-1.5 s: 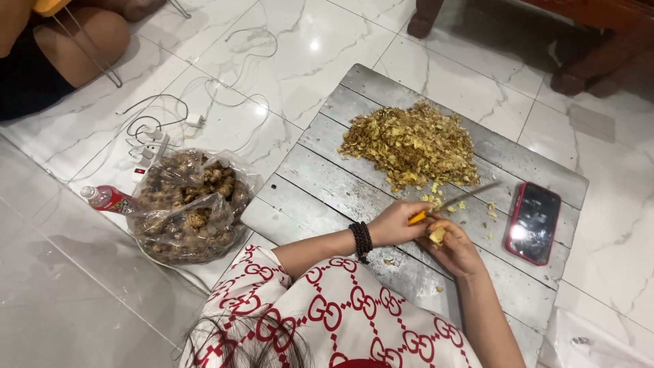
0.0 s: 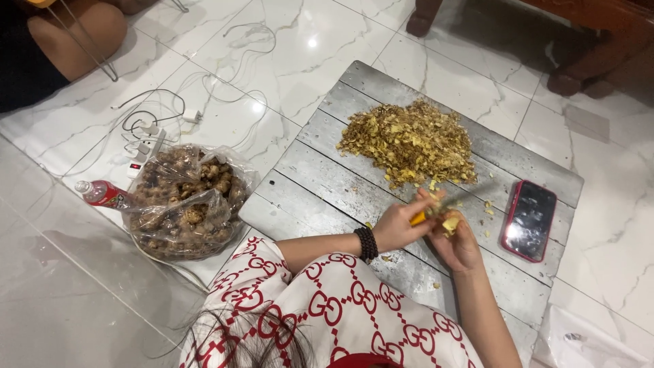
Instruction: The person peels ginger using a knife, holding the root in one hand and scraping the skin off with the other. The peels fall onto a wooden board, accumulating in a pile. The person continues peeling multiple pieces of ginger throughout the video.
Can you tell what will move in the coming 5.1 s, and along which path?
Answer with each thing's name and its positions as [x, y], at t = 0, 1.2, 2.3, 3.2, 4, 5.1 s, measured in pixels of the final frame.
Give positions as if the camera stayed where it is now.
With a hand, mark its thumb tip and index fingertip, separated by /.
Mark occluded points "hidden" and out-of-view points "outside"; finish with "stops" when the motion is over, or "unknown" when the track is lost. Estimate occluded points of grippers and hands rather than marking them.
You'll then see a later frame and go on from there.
small knife with orange handle: [443, 205] [449, 210] [443, 208] [443, 214] [448, 208] [438, 218]
partly peeled piece of ginger: [450, 224] [436, 211] [431, 214] stops
left hand: [437, 227]/[440, 207] [438, 217]/[453, 193] [427, 214]/[433, 205] [426, 217]/[435, 205] [431, 217]/[440, 205] [423, 222]/[431, 211]
right hand: [461, 216]/[442, 208] [441, 215]/[442, 201] stops

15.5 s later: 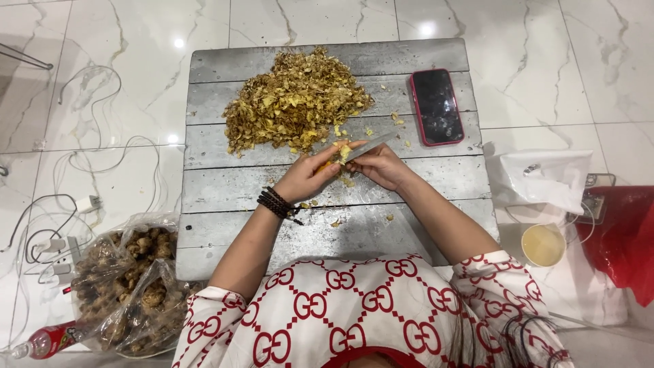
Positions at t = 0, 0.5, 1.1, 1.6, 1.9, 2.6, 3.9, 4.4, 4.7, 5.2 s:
small knife with orange handle: [354, 154] [352, 153] [351, 147] [349, 151] [349, 155] [351, 145] [348, 149] [348, 147] [347, 145] [346, 141]
left hand: [336, 172]/[340, 153] [336, 167]/[341, 151] [337, 165]/[342, 148] [337, 165]/[344, 146] [338, 170]/[341, 150] [336, 164]/[340, 146] [341, 160]/[344, 142] [336, 163]/[339, 144] [337, 160]/[341, 146] [333, 155]/[339, 142]

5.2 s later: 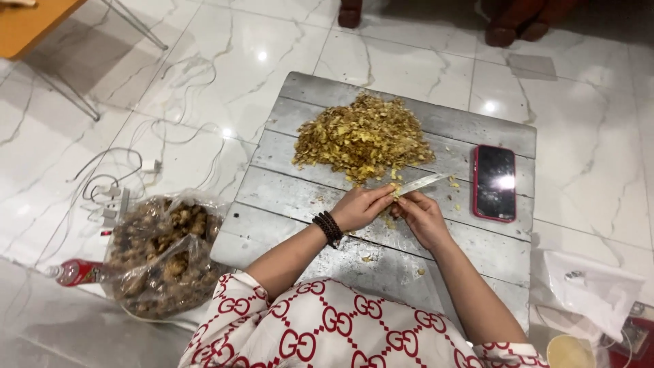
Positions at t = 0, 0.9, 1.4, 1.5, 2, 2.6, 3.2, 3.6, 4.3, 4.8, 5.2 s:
small knife with orange handle: [404, 189] [401, 202] [395, 177] [396, 175] [396, 192] [400, 184] [395, 187] [395, 187] [402, 181] [387, 177] [387, 189]
partly peeled piece of ginger: [394, 201] [395, 203] [391, 185] [391, 186] [395, 197] [395, 194] [394, 192] stops
left hand: [388, 198]/[396, 187] [387, 209]/[397, 193] [388, 192]/[392, 184] [388, 191]/[391, 184] [386, 203]/[398, 188] [385, 200]/[392, 187] [381, 194]/[395, 181] [381, 195]/[395, 182] [386, 199]/[391, 186] [379, 178]/[375, 204] [383, 193]/[393, 184]
right hand: [400, 200]/[400, 201] [393, 209]/[396, 193] [392, 192]/[393, 186] [392, 190]/[391, 184] [401, 194]/[399, 188] [406, 187]/[399, 192] [405, 189]/[396, 192] [406, 188]/[394, 188] [405, 189]/[393, 185] [410, 188]/[394, 184] [410, 186]/[398, 185]

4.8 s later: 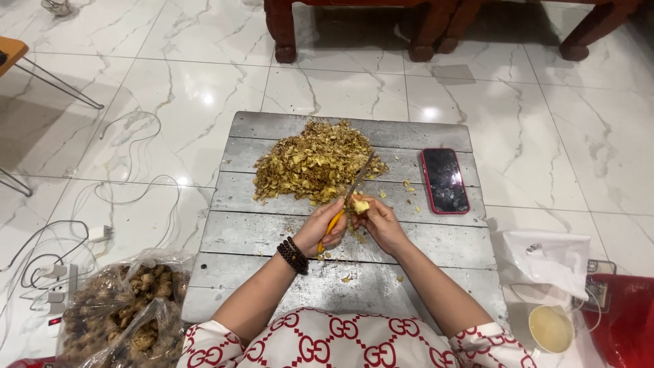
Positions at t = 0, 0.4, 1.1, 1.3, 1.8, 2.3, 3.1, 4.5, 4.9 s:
small knife with orange handle: [347, 196] [351, 208] [348, 205] [347, 208] [363, 204] [352, 208] [363, 204] [352, 205] [356, 205]
left hand: [341, 199]/[342, 224] [347, 212]/[355, 202] [340, 206]/[355, 201] [346, 216]/[356, 204] [348, 217]/[357, 203] [344, 212]/[353, 195] [352, 221]/[353, 203] [345, 211]/[352, 193] [345, 212]/[351, 193]

